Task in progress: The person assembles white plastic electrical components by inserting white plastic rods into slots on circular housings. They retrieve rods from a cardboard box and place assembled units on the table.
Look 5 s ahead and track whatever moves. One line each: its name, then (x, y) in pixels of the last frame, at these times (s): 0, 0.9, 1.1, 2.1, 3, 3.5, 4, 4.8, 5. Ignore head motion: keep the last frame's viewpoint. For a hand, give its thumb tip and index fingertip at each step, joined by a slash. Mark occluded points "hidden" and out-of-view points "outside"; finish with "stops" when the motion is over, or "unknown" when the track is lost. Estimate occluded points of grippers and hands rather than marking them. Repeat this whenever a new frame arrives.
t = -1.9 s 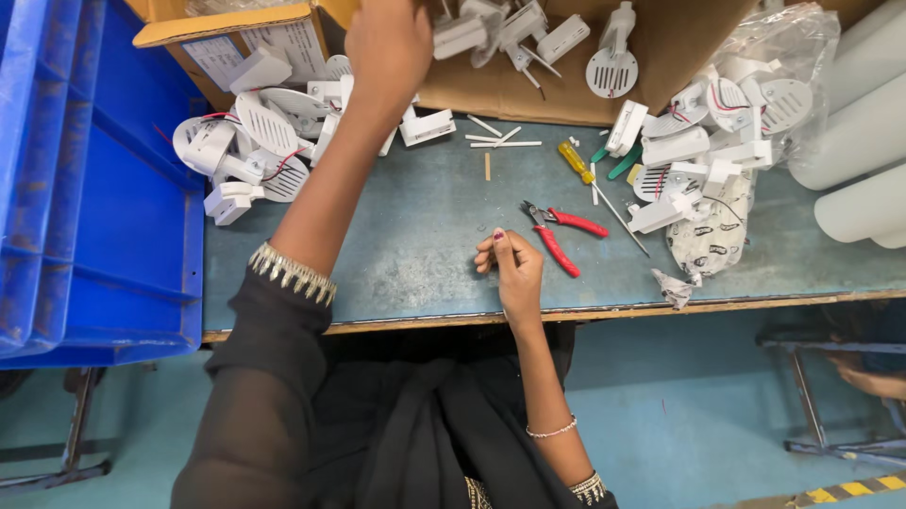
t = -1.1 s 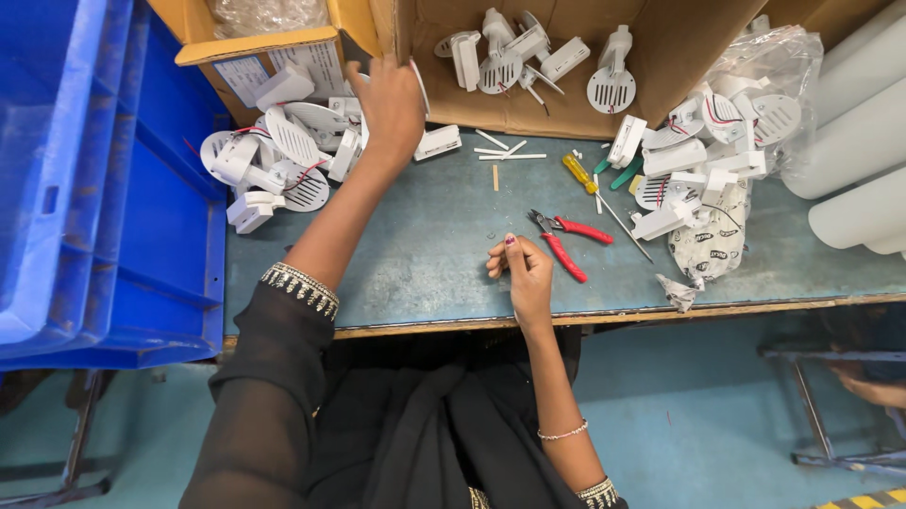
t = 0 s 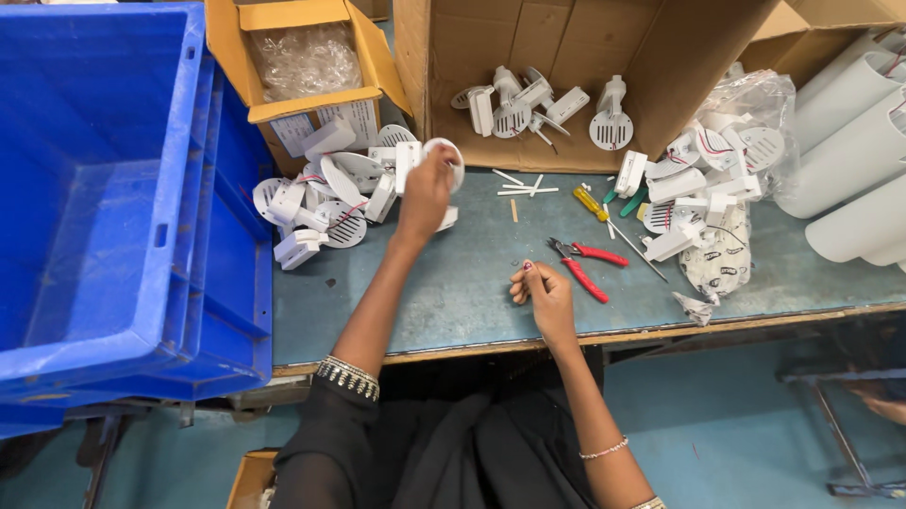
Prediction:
white slotted round housing with wires: (443, 173) (473, 207) (474, 208) (475, 209) (480, 208) (472, 202) stops
white plastic rod: (528, 191) (528, 191) (528, 191) (528, 191) (528, 191) (527, 199) (556, 169) (537, 171) (534, 171)
few short white rods: (517, 182) (518, 180) (520, 172) (485, 152) (522, 123) hidden hidden hidden hidden
left hand: (445, 160)/(453, 159) (507, 225)/(517, 221) (508, 226)/(516, 223) (506, 232)/(513, 226) (507, 220)/(518, 217) (503, 208)/(513, 208) (502, 208)/(507, 218) (504, 211)/(508, 220) (503, 216)/(510, 213)
right hand: (528, 265)/(513, 281) (540, 183)/(546, 172) (533, 178)/(536, 173) (502, 159)/(504, 149) (536, 137)/(536, 128) (540, 201)/(539, 192) (547, 177)/(541, 173) (527, 179)/(525, 171) (528, 183)/(523, 175)

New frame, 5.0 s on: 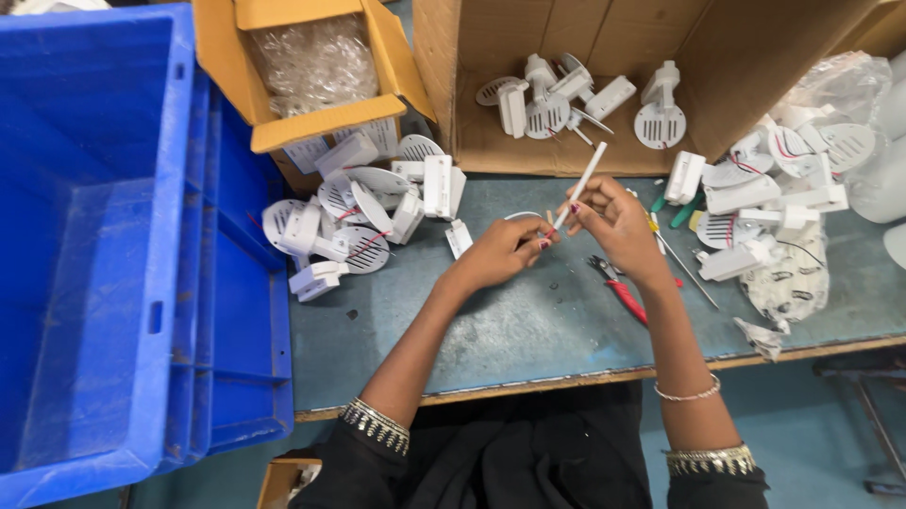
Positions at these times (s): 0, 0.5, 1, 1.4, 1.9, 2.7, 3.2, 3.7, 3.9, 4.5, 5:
white slotted round housing with wires: (512, 219) (462, 233) (522, 215) (524, 212) (531, 208) (533, 216) (536, 224) (543, 213) (545, 211) (548, 210) (557, 208)
white plastic rod: (580, 185) (574, 202) (589, 226) (594, 220) (602, 217) (590, 192) (584, 186) (587, 228) (588, 228) (581, 224) (559, 220)
left hand: (545, 244)/(552, 239) (546, 241)/(545, 215) (517, 208)/(512, 181) (508, 203)/(505, 201) (511, 201)/(509, 199) (521, 207)/(518, 207) (528, 216)/(526, 212) (529, 204)/(527, 200) (532, 209)/(530, 204) (532, 206)/(528, 206) (527, 204)/(524, 203)
right hand: (577, 207)/(571, 195) (565, 220)/(555, 214) (566, 240)/(565, 229) (572, 230)/(569, 224) (573, 232)/(574, 224) (563, 213)/(568, 212) (551, 210)/(561, 209) (550, 225)/(550, 217) (555, 233)/(552, 229) (557, 232)/(552, 224) (535, 225)/(535, 229)

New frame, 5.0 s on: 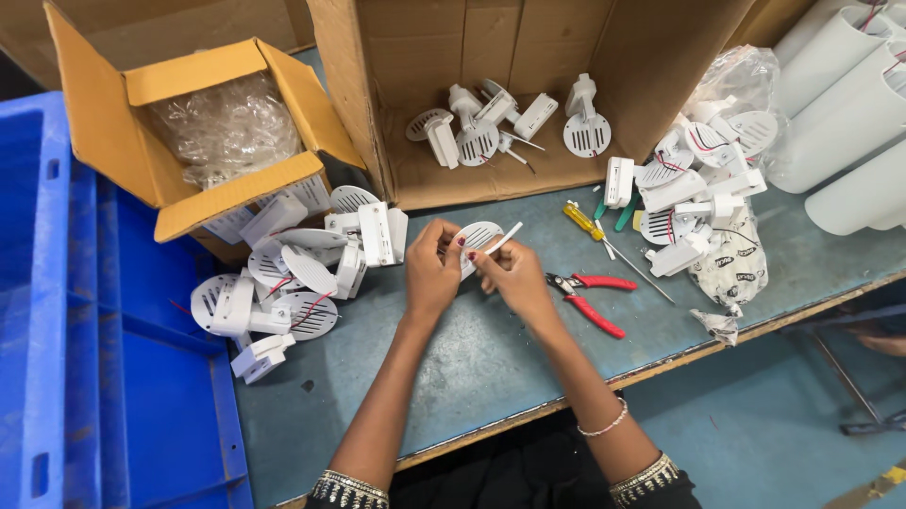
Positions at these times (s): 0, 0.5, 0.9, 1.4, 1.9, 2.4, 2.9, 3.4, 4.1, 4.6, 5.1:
white slotted round housing with wires: (478, 243) (473, 248) (473, 247) (480, 260) (485, 262) (541, 199) (543, 107) (557, 165) stops
small yellow cardboard box of rods: (229, 148) (229, 148) (229, 148) (229, 148) (229, 148) (229, 148) (229, 148) (229, 148) (223, 150) (264, 186) (368, 279)
left hand: (460, 236)/(457, 237) (458, 238)/(455, 239) (459, 237)/(456, 239) (467, 249)/(462, 250) (467, 254)/(462, 255) (463, 250)/(466, 233) (484, 261)/(488, 257) (428, 253)/(440, 248) (176, 147)/(185, 136) unknown
right hand: (474, 254)/(476, 257) (481, 247)/(478, 254) (499, 248)/(491, 243) (496, 261)/(490, 256) (494, 262)/(490, 268) (565, 182)/(560, 191) (552, 135)/(536, 132) (508, 305)/(494, 302) (509, 314)/(495, 312) (506, 307)/(493, 305) (522, 308)/(506, 301)

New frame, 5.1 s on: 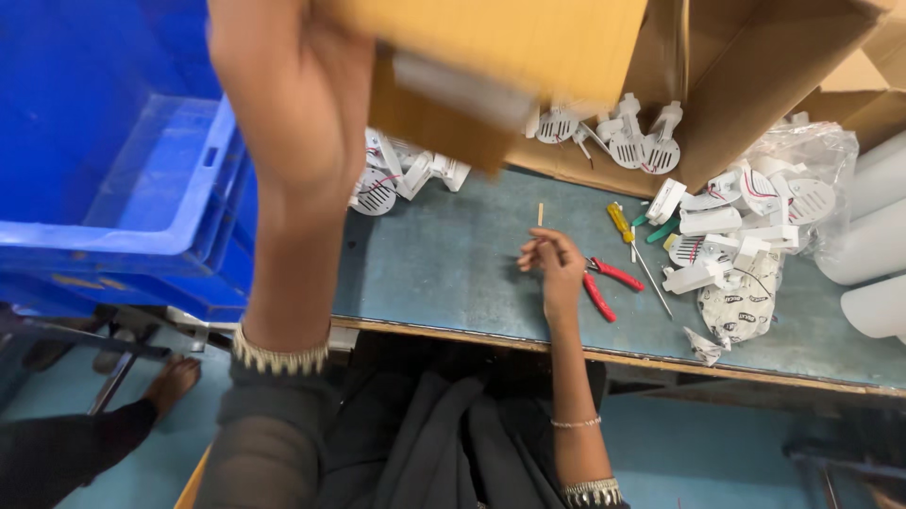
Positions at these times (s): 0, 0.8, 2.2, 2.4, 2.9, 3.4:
small yellow cardboard box of rods: (474, 64) (497, 321) (510, 323) (514, 324) (509, 330) (507, 336)
bunch of white plastic rods: hidden hidden (474, 319) (460, 328) (504, 274) (526, 257)
left hand: (310, 15)/outside (368, 273)/(404, 260) (375, 293)/(398, 284) (379, 295)/(407, 287) (371, 291)/(399, 284) (366, 288)/(397, 281)
right hand: (543, 240)/(533, 230) (517, 354)/(516, 328) (471, 365)/(461, 357) (482, 353)/(467, 349) (495, 290)/(484, 298) (517, 230)/(512, 245)

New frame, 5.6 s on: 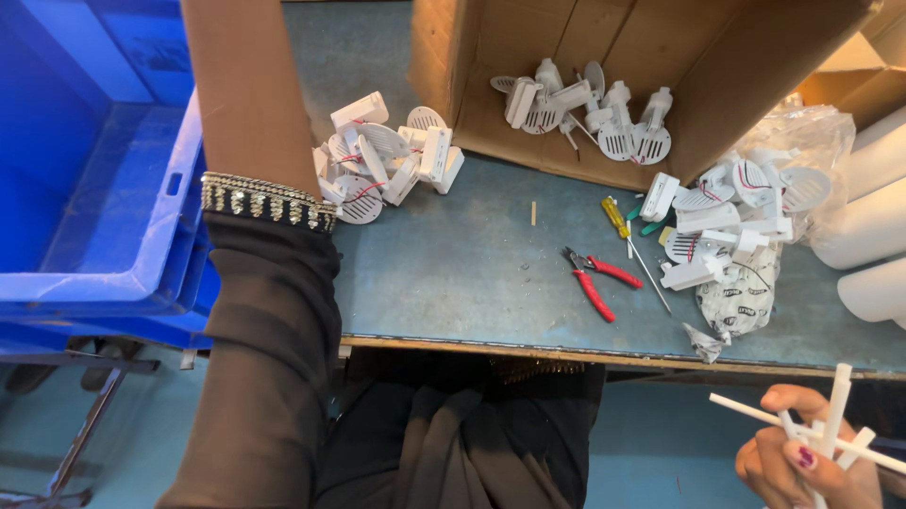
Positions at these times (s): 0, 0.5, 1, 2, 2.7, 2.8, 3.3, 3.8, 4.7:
small yellow cardboard box of rods: hidden hidden (384, 69) (351, 84) (351, 84) (351, 84) (351, 84) hidden hidden
bunch of white plastic rods: (821, 431) (736, 399) (640, 301) (513, 204) stops
white plastic rod: hidden hidden hidden (540, 186) (494, 261) (493, 263) (497, 263) (537, 249) (600, 264)
white slotted round housing with wires: (354, 199) (354, 199) (354, 199) (354, 199) (354, 199) (352, 196) (367, 209) (432, 274) (475, 315)
right hand: (798, 442)/(765, 395) (718, 398)/(692, 359) (614, 279)/(608, 258) (542, 173)/(534, 146) (476, 258)/(467, 254) (475, 258)/(466, 253) (479, 258)/(470, 253) (520, 241)/(505, 241) (566, 265)/(563, 262)

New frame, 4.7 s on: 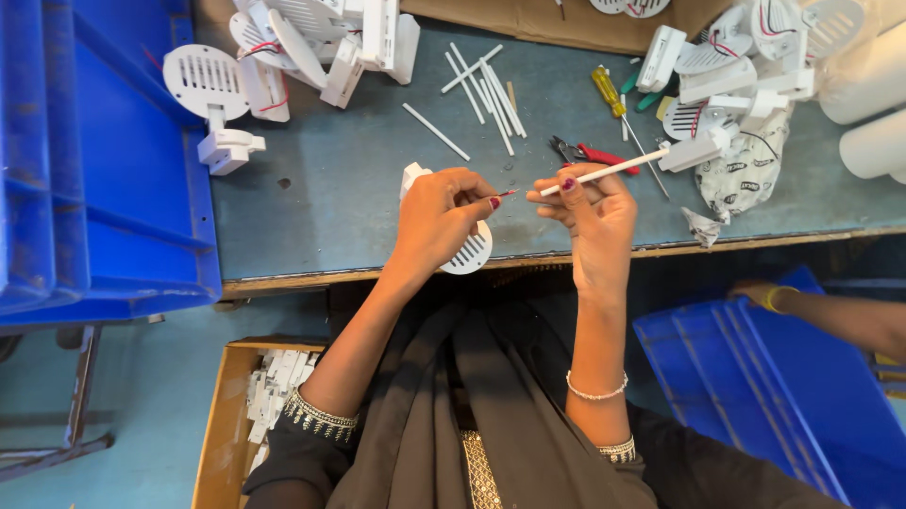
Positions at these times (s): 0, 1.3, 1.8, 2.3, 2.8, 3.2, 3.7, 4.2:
white plastic rod: (604, 171) (565, 181) (561, 199) (523, 219) (519, 246) (463, 341) (477, 316) (464, 272)
white slotted round housing with wires: (459, 240) (465, 248) (467, 225) (441, 253) (445, 254) (452, 248) stops
left hand: (494, 204)/(492, 206) (499, 210)/(494, 212) (496, 214)/(503, 161) (445, 184)/(454, 175) (434, 170)/(438, 158) stops
right hand: (563, 177)/(558, 171) (526, 184)/(526, 188) (520, 202)/(516, 198) (489, 231)/(482, 224) (486, 262)/(479, 264) (466, 307)/(453, 295) (460, 286)/(461, 275) (454, 269)/(455, 259)

